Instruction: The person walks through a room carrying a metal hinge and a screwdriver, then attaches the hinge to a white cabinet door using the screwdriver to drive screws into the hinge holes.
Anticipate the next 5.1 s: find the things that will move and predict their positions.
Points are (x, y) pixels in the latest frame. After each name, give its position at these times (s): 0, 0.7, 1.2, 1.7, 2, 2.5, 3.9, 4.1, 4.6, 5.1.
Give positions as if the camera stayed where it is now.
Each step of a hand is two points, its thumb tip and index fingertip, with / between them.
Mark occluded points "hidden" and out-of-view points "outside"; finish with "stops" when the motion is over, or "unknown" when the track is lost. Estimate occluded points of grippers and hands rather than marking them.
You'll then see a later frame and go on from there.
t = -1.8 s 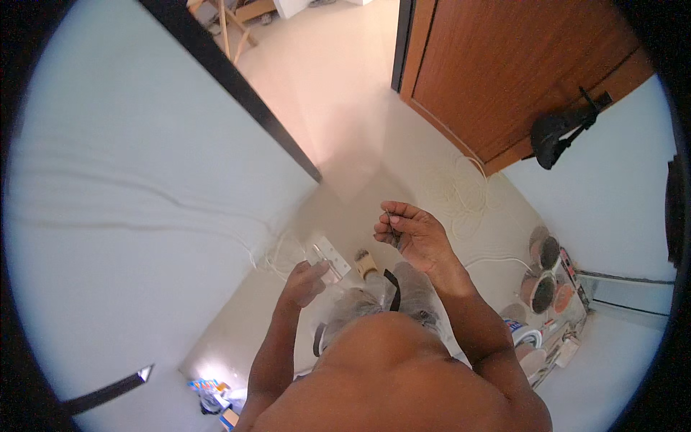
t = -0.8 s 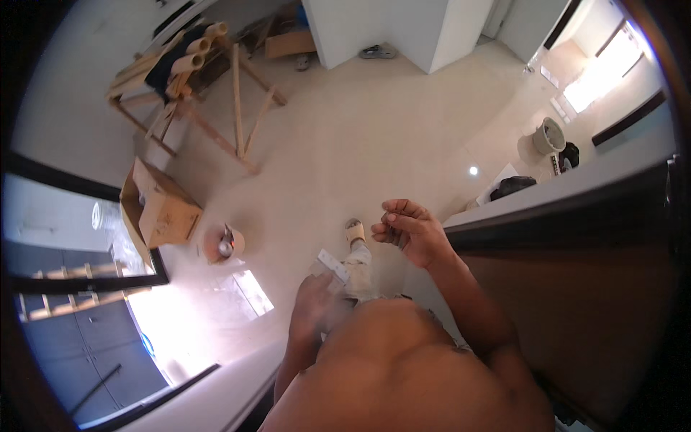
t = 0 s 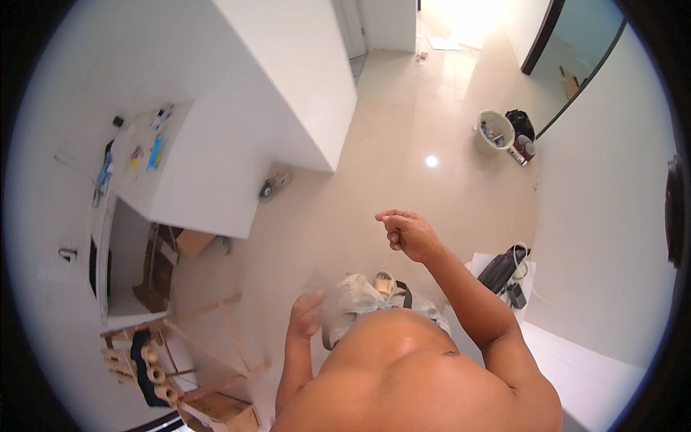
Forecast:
metal butt hinge: (322, 289) (392, 60) (423, 24) outside outside outside outside outside outside outside
left hand: (317, 293)/(320, 292) (393, 58)/(393, 62) (420, 23)/(423, 25) outside outside outside outside outside outside outside
right hand: (387, 221)/(380, 222) (456, 155)/(464, 178) (479, 102)/(491, 112) (490, 50)/(492, 53) (484, 40)/(483, 42) outside/(457, 1) outside outside outside outside

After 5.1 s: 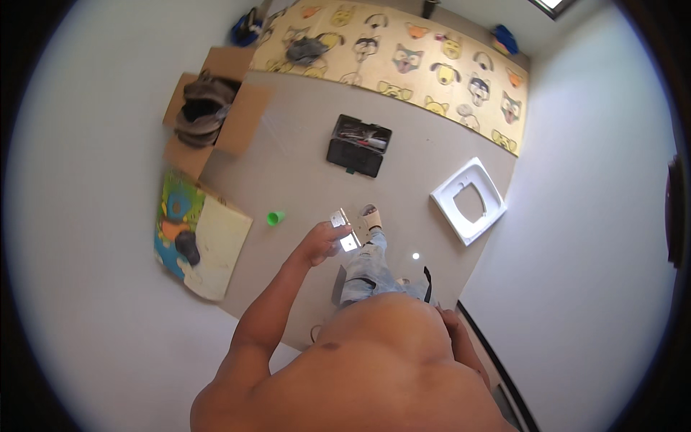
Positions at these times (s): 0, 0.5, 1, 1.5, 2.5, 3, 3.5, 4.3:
metal butt hinge: (345, 230) (454, 310) (473, 387) (491, 413) outside outside outside outside
left hand: (348, 230)/(344, 234) (450, 309)/(444, 310) (474, 389)/(469, 386) (492, 414)/(490, 411) outside outside outside outside
right hand: (432, 312)/(433, 318) outside outside outside outside outside outside outside

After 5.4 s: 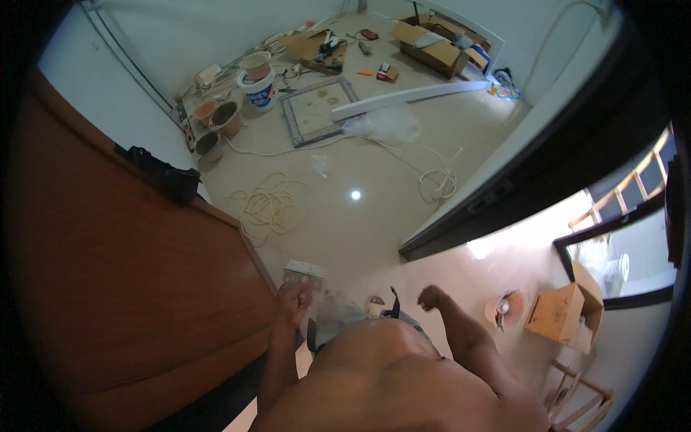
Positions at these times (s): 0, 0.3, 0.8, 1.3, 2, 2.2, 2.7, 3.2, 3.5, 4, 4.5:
metal butt hinge: (304, 275) (305, 242) (325, 85) (343, 46) (334, 24) (331, 15) (325, 18) (333, 3) outside outside (367, 0)
left hand: (303, 281)/(301, 286) (310, 241)/(307, 249) (324, 85)/(318, 91) (342, 46)/(339, 49) (334, 24)/(331, 25) (331, 14)/(328, 15) (323, 17)/(322, 17) (333, 3)/(331, 3) outside outside (368, 1)/outside
right hand: (422, 308)/(419, 305) (389, 192)/(389, 194) (421, 209)/(424, 210) (431, 103)/(433, 103) (413, 69)/(413, 69) (412, 62)/(413, 63) (393, 42)/(395, 45) (393, 49)/(395, 49) (384, 48)/(381, 48) (420, 45)/(416, 48) (448, 68)/(443, 71)

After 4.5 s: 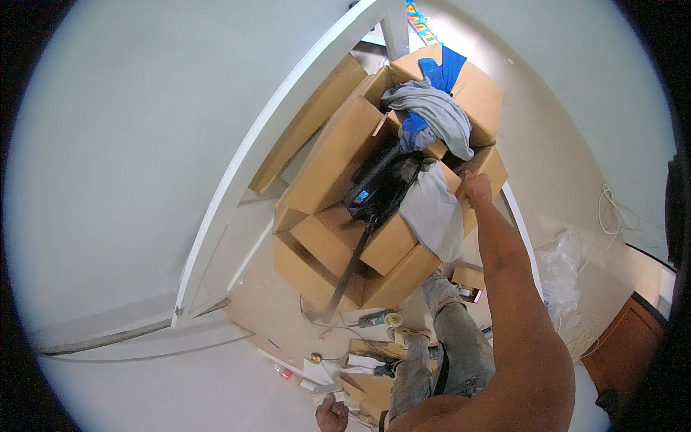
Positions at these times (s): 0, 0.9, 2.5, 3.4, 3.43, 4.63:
metal butt hinge: (328, 396) (308, 325) (285, 254) (296, 308) (300, 311) (269, 235)
orange and black screwdriver: (327, 335) (327, 335) (327, 335) hidden hidden (288, 294)
large open cardboard box with tools and cloths: (383, 184) (465, 202) (517, 193) stops
left hand: (325, 392)/(328, 399) (308, 334)/(302, 348) (283, 258)/(264, 254) (294, 317)/(287, 313) (297, 321)/(288, 317) (249, 238)/(247, 244)
right hand: (468, 172)/(474, 183) (549, 247)/(546, 256) (268, 361)/(275, 358) (307, 330)/(310, 330) (304, 331)/(307, 331) (280, 255)/(292, 256)

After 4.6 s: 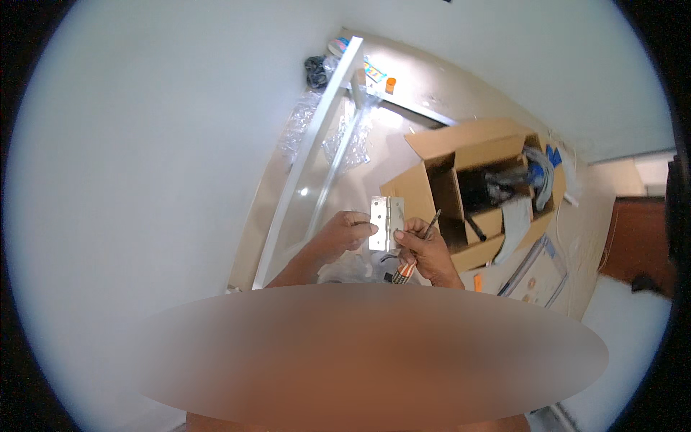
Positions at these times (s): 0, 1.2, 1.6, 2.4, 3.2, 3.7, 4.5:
metal butt hinge: (387, 224) (341, 153) (359, 128) (344, 113) (342, 110) stops
orange and black screwdriver: (413, 255) (375, 169) (384, 151) (367, 133) (368, 130) (368, 129) (380, 125)
left hand: (375, 229)/(370, 237) (317, 156)/(323, 163) (306, 158)/(311, 164) (333, 114)/(326, 122) (333, 110)/(329, 118) (334, 107)/(330, 116) (333, 109)/(325, 113)
right hand: (398, 234)/(403, 233) (346, 144)/(351, 149) (365, 121)/(369, 125) (347, 107)/(351, 112) (350, 106)/(351, 111) (348, 104)/(349, 110) (355, 102)/(360, 108)

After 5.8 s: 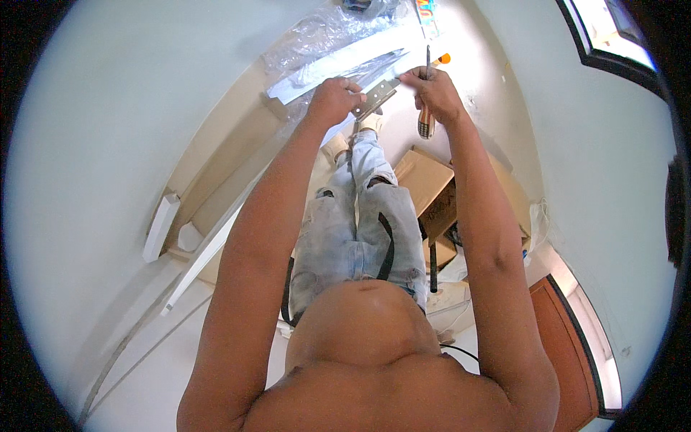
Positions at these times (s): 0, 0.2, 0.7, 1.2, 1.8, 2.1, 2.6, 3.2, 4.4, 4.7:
orange and black screwdriver: (426, 99) (422, 99) (425, 98) (422, 120) (418, 107) (414, 103) (414, 102) (412, 102) (413, 106) (445, 167)
small metal screw: (395, 78) (394, 78) (399, 75) (407, 91) (391, 84) (384, 82) (386, 82) (382, 82) hidden hidden
left hand: (362, 100)/(356, 94) (364, 99)/(355, 93) (360, 99)/(354, 89) (361, 98)/(372, 84) (363, 98)/(374, 86) (362, 99)/(375, 86) (361, 98)/(376, 86) (362, 98)/(373, 88) (381, 91)/(380, 89) (382, 94)/(382, 91)
right hand: (402, 78)/(404, 82) (398, 78)/(400, 80) (403, 74)/(405, 78) (414, 90)/(410, 95) (395, 83)/(398, 88) (387, 83)/(392, 87) (389, 82)/(393, 86) (386, 81)/(393, 87) (387, 90)/(402, 91) (442, 146)/(442, 140)

